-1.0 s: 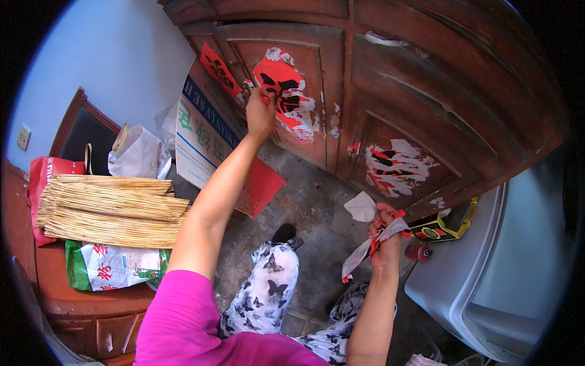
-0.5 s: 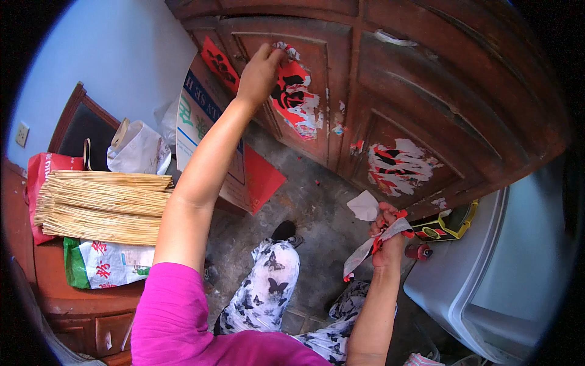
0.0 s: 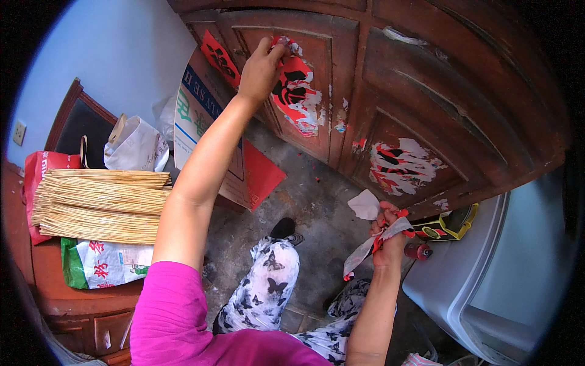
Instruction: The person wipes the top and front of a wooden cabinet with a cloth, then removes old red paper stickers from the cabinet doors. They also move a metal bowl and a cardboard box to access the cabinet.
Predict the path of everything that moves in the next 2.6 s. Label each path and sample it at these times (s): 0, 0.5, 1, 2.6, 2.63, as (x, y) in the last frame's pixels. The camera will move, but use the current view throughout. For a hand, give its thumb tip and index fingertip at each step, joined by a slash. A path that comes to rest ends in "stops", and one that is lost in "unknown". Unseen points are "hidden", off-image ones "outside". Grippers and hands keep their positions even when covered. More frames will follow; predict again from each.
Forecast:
small red paper scrap: (282, 43) (286, 137) (271, 124) (291, 132) (292, 132)
left hand: (279, 64)/(287, 53) (287, 141)/(286, 132) (266, 110)/(270, 114) (287, 116)/(290, 119) (287, 116)/(290, 118)

